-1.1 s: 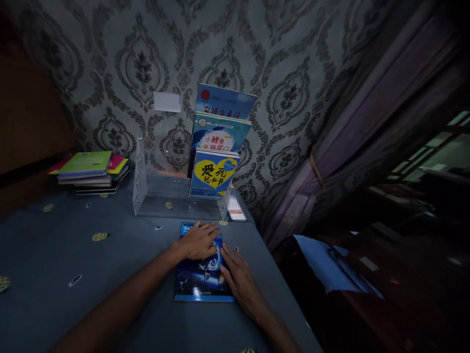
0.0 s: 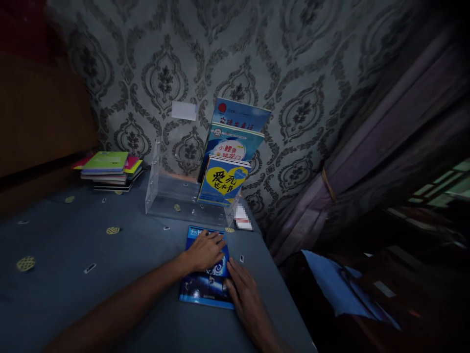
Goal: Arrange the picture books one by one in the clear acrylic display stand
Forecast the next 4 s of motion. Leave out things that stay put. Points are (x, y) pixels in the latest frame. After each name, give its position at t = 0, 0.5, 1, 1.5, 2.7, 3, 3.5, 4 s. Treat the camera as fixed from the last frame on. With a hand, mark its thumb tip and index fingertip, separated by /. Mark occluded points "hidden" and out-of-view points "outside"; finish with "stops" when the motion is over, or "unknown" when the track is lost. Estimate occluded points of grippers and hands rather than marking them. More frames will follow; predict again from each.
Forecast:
left hand: (224, 254)/(227, 245) (229, 265)/(229, 253) (228, 267)/(228, 260) (227, 269)/(227, 263) (228, 292)/(233, 288) (227, 293)/(236, 289) (229, 298)/(236, 295) (228, 312)/(237, 300)
right hand: (229, 283)/(224, 262) (231, 290)/(225, 269) (232, 291)/(225, 274) (232, 295)/(225, 276) (240, 317)/(229, 296) (241, 319)/(231, 298) (243, 323)/(230, 302) (244, 326)/(231, 307)

